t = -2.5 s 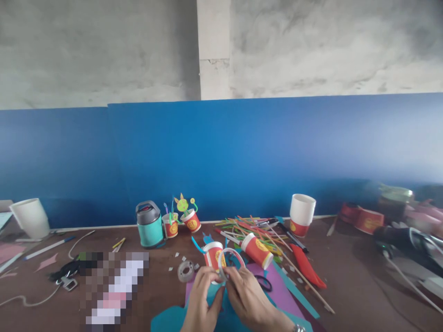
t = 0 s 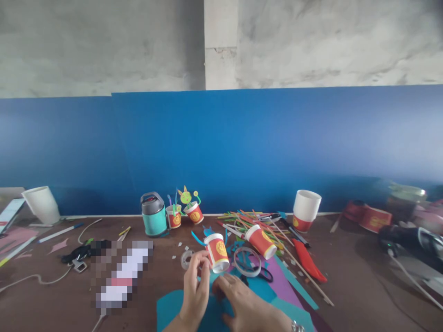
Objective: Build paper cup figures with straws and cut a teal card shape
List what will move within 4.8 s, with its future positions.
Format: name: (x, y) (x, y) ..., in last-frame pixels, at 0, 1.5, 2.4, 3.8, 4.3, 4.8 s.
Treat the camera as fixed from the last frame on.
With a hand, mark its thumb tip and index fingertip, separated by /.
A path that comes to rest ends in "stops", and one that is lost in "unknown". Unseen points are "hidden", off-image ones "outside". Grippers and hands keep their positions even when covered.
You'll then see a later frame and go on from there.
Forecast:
left hand: (208, 261)/(209, 256) (206, 260)/(209, 258) (221, 268)/(220, 277) (222, 267)/(221, 280) (228, 277)/(225, 286) (227, 277)/(224, 287)
right hand: (232, 319)/(215, 299) (238, 326)/(215, 306) (230, 262)/(230, 266) (222, 272)/(224, 276) (224, 265)/(232, 286) (226, 264)/(231, 280)

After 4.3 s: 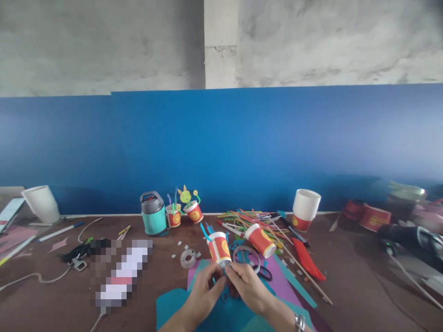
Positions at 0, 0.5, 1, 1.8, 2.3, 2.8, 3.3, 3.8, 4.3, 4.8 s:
red paper cup figure with blue straw arms and teal face: (219, 249) (219, 249) (219, 249) (219, 249) (219, 249) (219, 249) (224, 247) (218, 242) (217, 258) (219, 265)
small teal card circle: (225, 267) (225, 268) (221, 267) (224, 268) (219, 265) (232, 255) (239, 250) (243, 246) (236, 255) (234, 259)
left hand: (227, 276)/(224, 284) (226, 276)/(223, 286) (221, 270)/(221, 281) (221, 274)/(223, 281) (219, 267)/(216, 279) (213, 256)/(210, 256) (222, 251)/(202, 236) (210, 245)/(207, 239) (216, 254)/(222, 255) (214, 257)/(224, 260)
right hand: (223, 264)/(231, 285) (225, 263)/(231, 279) (227, 267)/(223, 272) (230, 267)/(229, 274) (232, 270)/(230, 275) (234, 251)/(235, 262) (235, 252)/(244, 257) (244, 248)/(247, 252) (237, 266)/(242, 262) (234, 270)/(241, 268)

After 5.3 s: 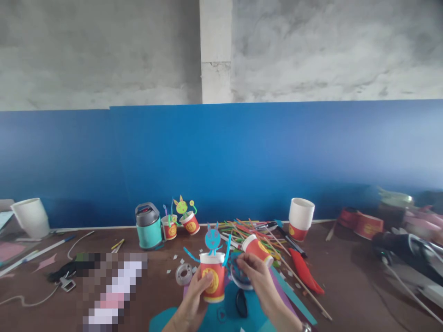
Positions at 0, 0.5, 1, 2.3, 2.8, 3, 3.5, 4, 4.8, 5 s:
red paper cup figure with blue straw arms and teal face: (213, 278) (214, 277) (215, 278) (218, 279) (217, 279) (218, 280) (219, 281) (217, 280) (220, 284) (222, 285)
small teal card circle: (236, 262) (239, 241) (237, 243) (239, 245) (237, 245) (237, 247) (240, 250) (240, 250) (247, 257) (249, 260)
left hand: (213, 272)/(218, 264) (221, 274)/(215, 268) (222, 276)/(216, 266) (225, 280)/(218, 268) (225, 279)/(217, 268) (225, 279)/(218, 268) (226, 283)/(219, 267) (224, 281)/(217, 265) (222, 287)/(222, 266) (223, 291)/(223, 267)
right hand: (237, 257)/(239, 263) (242, 239)/(239, 238) (239, 240)/(235, 240) (240, 242)/(237, 238) (238, 244)/(236, 238) (237, 246)/(236, 238) (239, 249)/(238, 236) (234, 245)/(234, 249) (234, 242)/(228, 245) (239, 244)/(236, 247)

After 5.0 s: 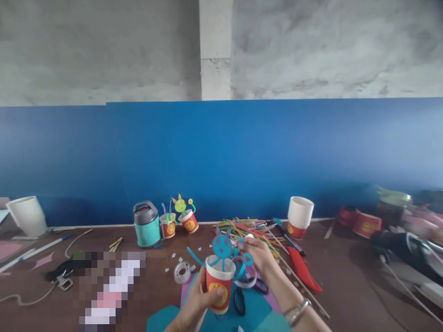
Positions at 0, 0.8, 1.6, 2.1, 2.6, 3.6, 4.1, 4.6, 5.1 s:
red paper cup figure with blue straw arms and teal face: (220, 284) (209, 265) (207, 258) stops
white double-sided tape roll: (244, 274) (244, 274) (237, 271) (229, 265) (227, 266) hidden hidden hidden (242, 272)
small teal card circle: (248, 259) (229, 239) hidden hidden hidden hidden hidden hidden hidden
small teal card circle: hidden (220, 312) (207, 275) hidden hidden hidden hidden hidden hidden
left hand: (221, 290)/(222, 265) (211, 264)/(200, 263) (216, 274)/(218, 266) (220, 274)/(222, 268) (224, 276)/(222, 275) (216, 275)/(216, 281) (203, 261)/(216, 272) (208, 261)/(217, 259) (203, 261)/(223, 263)
right hand: (238, 243)/(234, 246) (229, 313)/(220, 304) (242, 280)/(236, 278) (232, 269)/(231, 271) (231, 275)/(226, 277) (227, 270)/(234, 280) (224, 260)/(223, 269) (225, 261)/(219, 267) (220, 286)/(216, 297)

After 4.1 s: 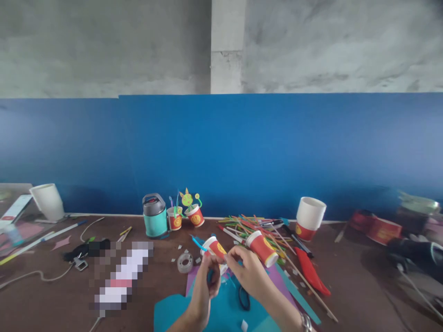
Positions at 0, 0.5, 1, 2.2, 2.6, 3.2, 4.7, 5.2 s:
small teal card circle: hidden hidden hidden (224, 265) (223, 263) (221, 262) (219, 264) (226, 252)
left hand: (209, 255)/(221, 266) (213, 255)/(222, 254) (208, 254)/(228, 258) (223, 263)/(222, 276) (220, 267)/(217, 267) (222, 262)/(221, 275) (217, 258)/(216, 272) (212, 256)/(203, 251)
right hand: (229, 255)/(227, 264) (231, 256)/(224, 261) (224, 280)/(221, 290) (226, 260)/(227, 272) (225, 260)/(228, 269) (226, 260)/(225, 271) (228, 262)/(224, 267) (226, 251)/(230, 258)

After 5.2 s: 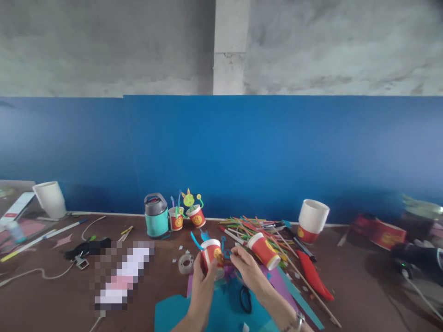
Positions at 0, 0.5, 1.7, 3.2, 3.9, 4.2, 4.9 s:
red paper cup figure with blue straw arms and teal face: (213, 255) hidden (237, 284) hidden (211, 253) stops
small teal card circle: hidden hidden hidden (243, 236) (225, 217) (218, 215) (218, 216)
small teal card circle: (228, 254) (230, 250) (238, 255) hidden (182, 234) (180, 236) (185, 228)
right hand: (229, 253)/(232, 260) (234, 247)/(235, 255) (242, 249)/(245, 255) (239, 239)/(239, 250) (213, 273)/(213, 278) (212, 273)/(213, 279) (212, 276)/(214, 282)

